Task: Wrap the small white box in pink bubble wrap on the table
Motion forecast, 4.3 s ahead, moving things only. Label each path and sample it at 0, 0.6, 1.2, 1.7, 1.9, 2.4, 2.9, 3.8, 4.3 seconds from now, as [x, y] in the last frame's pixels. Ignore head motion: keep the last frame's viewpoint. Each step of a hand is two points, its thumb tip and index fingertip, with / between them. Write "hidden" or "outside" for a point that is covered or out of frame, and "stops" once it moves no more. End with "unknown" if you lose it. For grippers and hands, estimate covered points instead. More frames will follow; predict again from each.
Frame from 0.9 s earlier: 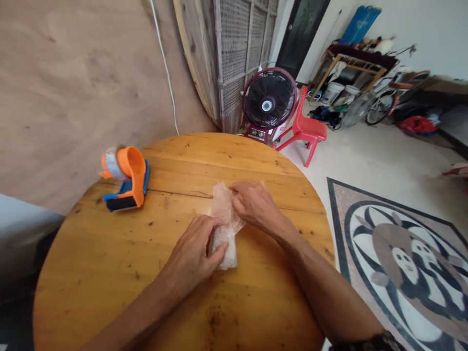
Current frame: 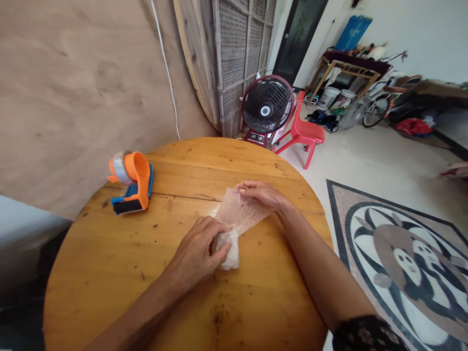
left hand: [224, 242]/[229, 236] [226, 242]/[230, 235] [226, 243]/[232, 232] [228, 243]/[232, 233] [227, 243]/[233, 233] [227, 242]/[230, 237] [228, 243]/[228, 231] [228, 242]/[224, 222] [228, 242]/[227, 235]
right hand: [239, 191]/[237, 193] [239, 186]/[241, 191] [243, 186]/[243, 188] [249, 186]/[255, 193] [252, 203]/[265, 209] [235, 205]/[236, 209] [230, 194]/[235, 204] [225, 212]/[224, 209] [228, 211]/[221, 206]

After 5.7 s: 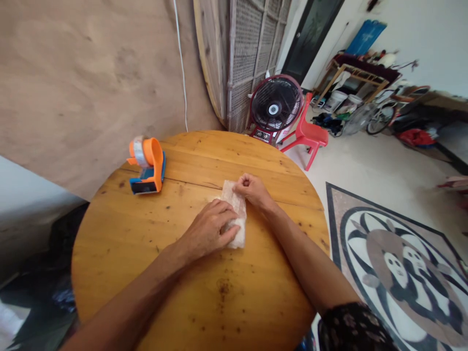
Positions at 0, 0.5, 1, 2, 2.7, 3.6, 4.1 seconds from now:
left hand: [236, 225]/[239, 223] [234, 224]/[239, 224] [239, 236]/[240, 225] [232, 226]/[236, 225] [233, 227]/[236, 227] [231, 227]/[243, 208] [230, 224]/[232, 201]

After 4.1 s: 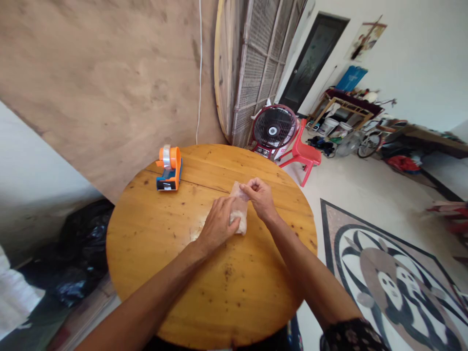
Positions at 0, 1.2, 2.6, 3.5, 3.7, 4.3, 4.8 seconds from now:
small white box in pink bubble wrap: [239, 211] [232, 223] [237, 226] [234, 224] stops
left hand: [236, 217]/[238, 199] [228, 227]/[237, 208] [230, 228]/[232, 229] [233, 218]/[236, 219] [237, 226]/[240, 216] [237, 222]/[238, 214] [236, 223]/[239, 212]
right hand: [241, 185]/[249, 190] [237, 223]/[243, 228] [241, 241]/[232, 236] [234, 226]/[237, 217] [236, 222]/[238, 215] [239, 216]/[240, 210] [244, 204]/[240, 207]

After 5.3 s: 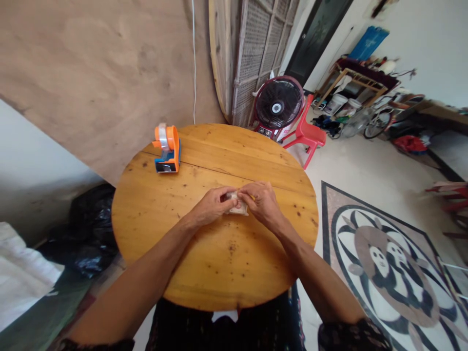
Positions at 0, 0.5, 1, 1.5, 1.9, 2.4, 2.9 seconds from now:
left hand: [240, 202]/[244, 195] [238, 199]/[241, 196] [235, 193]/[239, 198] [231, 191]/[236, 188] [233, 193]/[240, 191] [231, 190]/[231, 185] [234, 194]/[233, 189]
right hand: [239, 193]/[238, 198] [239, 198]/[235, 197] [236, 205]/[235, 190] [244, 206]/[246, 188] [237, 209]/[241, 191] stops

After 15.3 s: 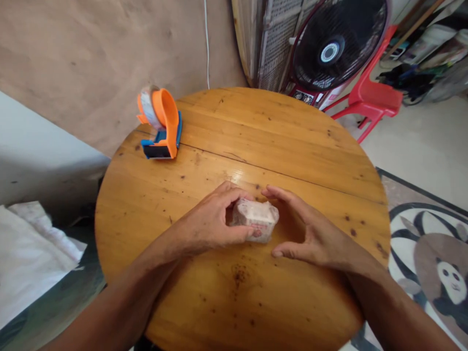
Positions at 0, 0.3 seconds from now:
right hand: [272, 252]/[270, 190] [269, 240]/[264, 209]

